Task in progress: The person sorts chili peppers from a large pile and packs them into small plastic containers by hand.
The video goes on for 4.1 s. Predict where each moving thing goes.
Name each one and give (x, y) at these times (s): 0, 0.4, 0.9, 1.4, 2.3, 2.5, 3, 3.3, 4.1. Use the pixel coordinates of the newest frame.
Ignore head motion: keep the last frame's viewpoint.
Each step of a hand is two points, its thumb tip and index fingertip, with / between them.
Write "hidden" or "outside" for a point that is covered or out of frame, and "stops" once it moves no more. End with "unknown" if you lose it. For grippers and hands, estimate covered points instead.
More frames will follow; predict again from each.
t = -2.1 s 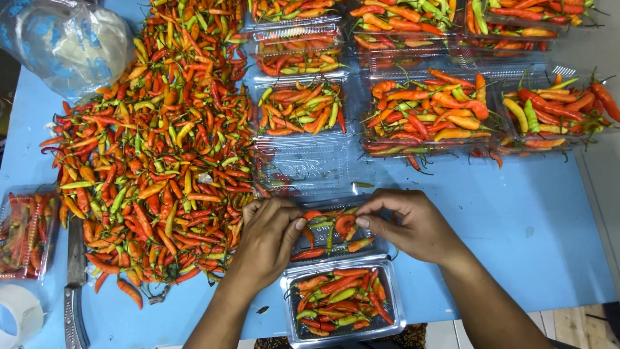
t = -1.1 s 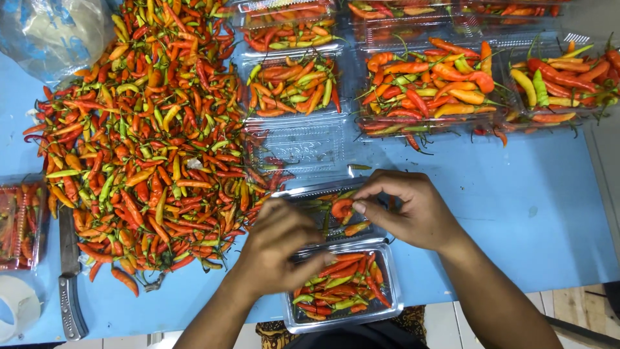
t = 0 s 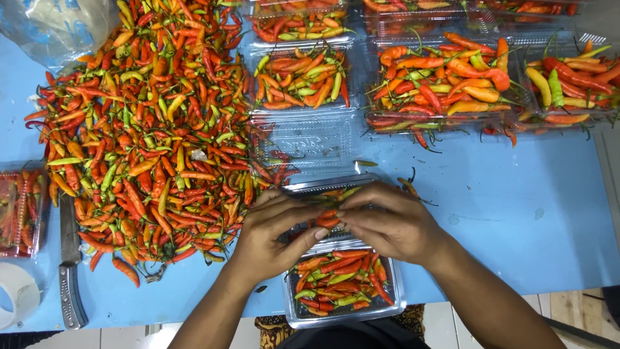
curled red-orange chili: (328, 218) (359, 216) (385, 298) (372, 296) stops
small orange chili: (307, 214) (307, 214) (307, 214) (307, 214) (315, 199) (319, 209) (303, 265) (304, 265) hidden
slim red chili: hidden (347, 205) (347, 205) (347, 205) (347, 205) (347, 205) (342, 216) (342, 213) (337, 222)
yellow-orange chili: hidden (355, 208) (355, 208) (355, 208) (355, 208) (355, 208) hidden hidden (332, 226)
left hand: (328, 227)/(327, 213) (295, 204)/(303, 194) (294, 210)/(304, 199) (299, 212)/(307, 200) (305, 212)/(308, 207) (308, 218)/(310, 211) (330, 281)/(319, 271) (329, 295)/(318, 272) (322, 226)/(328, 223)
right hand: (348, 221)/(336, 223) (372, 215)/(370, 212) (396, 298)/(387, 288) (374, 294)/(378, 288) (362, 207)/(352, 201) (363, 211)/(354, 204) (359, 212)/(359, 211) (357, 213)/(355, 213) (351, 229)/(345, 220)

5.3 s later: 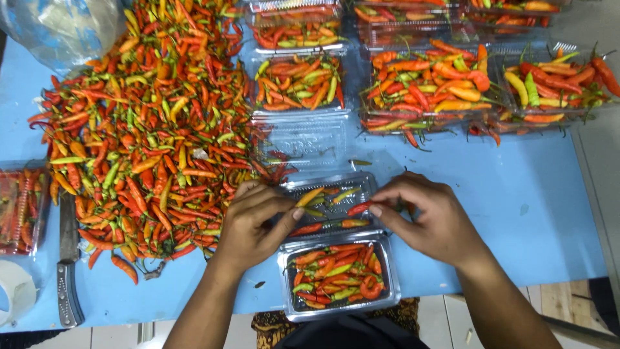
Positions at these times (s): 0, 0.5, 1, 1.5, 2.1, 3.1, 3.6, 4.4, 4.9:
slim red chili: (359, 208) (384, 267) stops
yellow-orange chili: (309, 197) (313, 203) (318, 214) (355, 244) (362, 250) stops
long red chili: (306, 230) (306, 230) (306, 230) (316, 241) (328, 255) stops
pale yellow-green chili: (344, 195) (344, 195) (344, 195) (344, 195) (344, 195) (347, 193) (343, 191) (335, 265) hidden
left hand: (302, 208)/(300, 211) (306, 212)/(302, 212) (312, 224)/(308, 221) (348, 256)/(344, 249) (344, 270)/(348, 243) (302, 211)/(304, 209) (298, 206)/(295, 209) (299, 283)/(297, 274) (315, 292)/(318, 286)
right hand: (374, 211)/(371, 203) (378, 267)/(388, 271) (379, 257)/(385, 240) (359, 198)/(361, 194) (353, 199)/(361, 200) (354, 200)/(350, 192) (357, 191)/(353, 185) (338, 289)/(337, 280) (336, 292)/(335, 290)

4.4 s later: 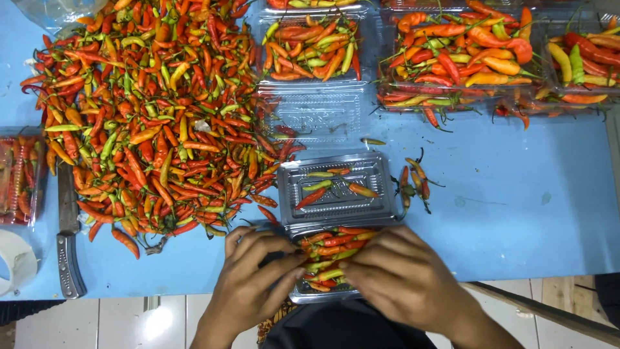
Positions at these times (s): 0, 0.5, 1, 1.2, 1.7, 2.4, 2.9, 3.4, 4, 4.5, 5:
orange chili with greenish end: (362, 190) (362, 190) (358, 190) (360, 186) (361, 187) (366, 188) (366, 192) (363, 191) (357, 283) (350, 277) (353, 276)
short red chili: (311, 198) (311, 198) (313, 197) (313, 196) (314, 196) (318, 190) (316, 194) (315, 201) (319, 265) (324, 262) hidden
left hand: (304, 269)/(302, 259) (321, 279)/(323, 273) (306, 207)/(304, 196) (309, 208)/(299, 201) (307, 207)/(296, 202) (302, 197)/(299, 194) (300, 205)/(300, 208) (298, 206)/(302, 206) (308, 272)/(305, 269) (327, 279)/(320, 268) (311, 203)/(309, 189)
right hand: (345, 279)/(345, 269) (343, 281)/(341, 278) (365, 197)/(358, 195) (363, 198)/(359, 190) (363, 198)/(363, 189) (371, 199)/(369, 196) (365, 205)/(370, 191) (367, 197)/(371, 190) (363, 292)/(365, 284) (358, 285)/(361, 276) (347, 189)/(342, 179)

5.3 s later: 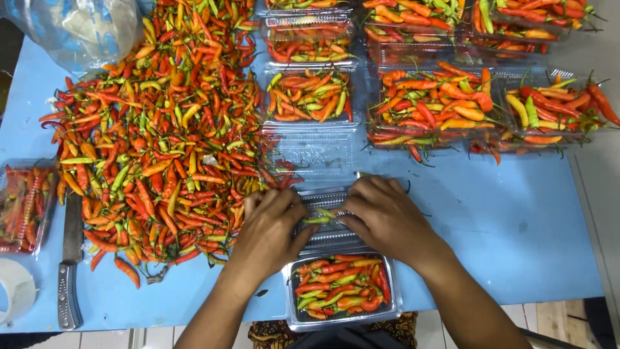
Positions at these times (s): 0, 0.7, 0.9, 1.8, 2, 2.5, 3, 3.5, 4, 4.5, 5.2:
light green chili: (317, 220) (320, 221) (319, 219) (309, 217) (311, 217) (308, 241) (317, 304) (306, 304) stops
thin orange chili: (337, 204) (345, 209) (344, 211) (351, 216) (353, 215) (358, 224) (354, 289) hidden hidden hidden hidden
small yellow-green chili: (325, 213) (325, 213) (325, 213) (325, 213) (325, 213) (325, 213) (325, 213) (322, 218) (324, 221) (331, 230) (338, 239)
left hand: (313, 230)/(306, 223) (314, 225)/(310, 228) (316, 224)/(312, 219) (307, 222)/(302, 215) (309, 222)/(304, 216) (302, 252)/(299, 244) (309, 310)/(308, 309) (294, 261)/(287, 255) (298, 256)/(292, 244) (329, 239)/(323, 234) (329, 247)/(325, 231)
right hand: (342, 220)/(348, 215) (354, 211)/(356, 215) (351, 214)/(355, 216) (352, 222)/(358, 211) (354, 220)/(359, 210) (362, 235)/(368, 225) (358, 301)/(359, 290) (332, 220)/(332, 215) (341, 219)/(342, 218) (344, 231)/(339, 222) (354, 245)/(353, 241)

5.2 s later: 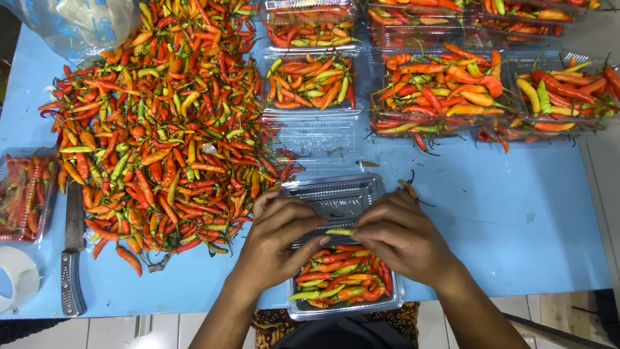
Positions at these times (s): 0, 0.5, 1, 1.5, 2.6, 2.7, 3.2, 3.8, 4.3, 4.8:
small yellow-green chili: (339, 232) (357, 279) (354, 283) (351, 284) hidden hidden hidden hidden hidden hidden
left hand: (330, 240)/(326, 223) (309, 226)/(305, 218) (309, 227)/(305, 217) (306, 225)/(301, 215) (169, 145)/(154, 133) (170, 147)/(157, 134) (175, 145)/(166, 134) (175, 144)/(165, 132) (178, 144)/(166, 132) (169, 139)/(149, 123)
right hand: (356, 237)/(355, 234) (368, 293)/(371, 279) (363, 307)/(366, 296) (357, 306)/(361, 297) (203, 97)/(193, 86) (193, 79)/(177, 69) (190, 70)/(168, 63) (192, 81)/(173, 73) (197, 85)/(179, 78) (190, 89)/(182, 81)

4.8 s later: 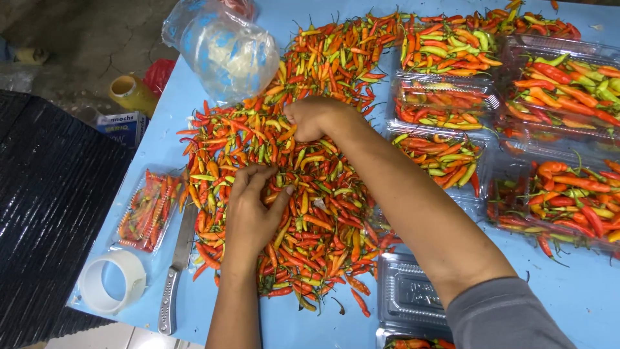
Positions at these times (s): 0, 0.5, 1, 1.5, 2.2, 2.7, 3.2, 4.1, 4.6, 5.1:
handful of mixed chilies: (290, 132) (285, 137) (281, 145) (280, 137) (444, 268) (477, 313) (475, 306) stops
short yellow chili: hidden hidden hidden hidden hidden (447, 287) (438, 287) (442, 291) (453, 303) (460, 312)
left hand: (291, 188)/(276, 170) (295, 178)/(274, 151) (293, 166)/(276, 138) (287, 153)/(272, 127) (417, 275)/(422, 244) (428, 312)/(450, 305) (433, 321)/(433, 304) (424, 292)/(440, 292) (437, 301)/(445, 297) (444, 310)/(454, 309)
right hand: (304, 138)/(297, 129) (294, 146)/(289, 136) (285, 149)/(279, 138) (283, 138)/(278, 131) (427, 271)/(422, 252) (452, 322)/(444, 299) (474, 330)/(468, 314) (466, 297)/(461, 288) (464, 311)/(458, 296) (469, 314)/(459, 302)

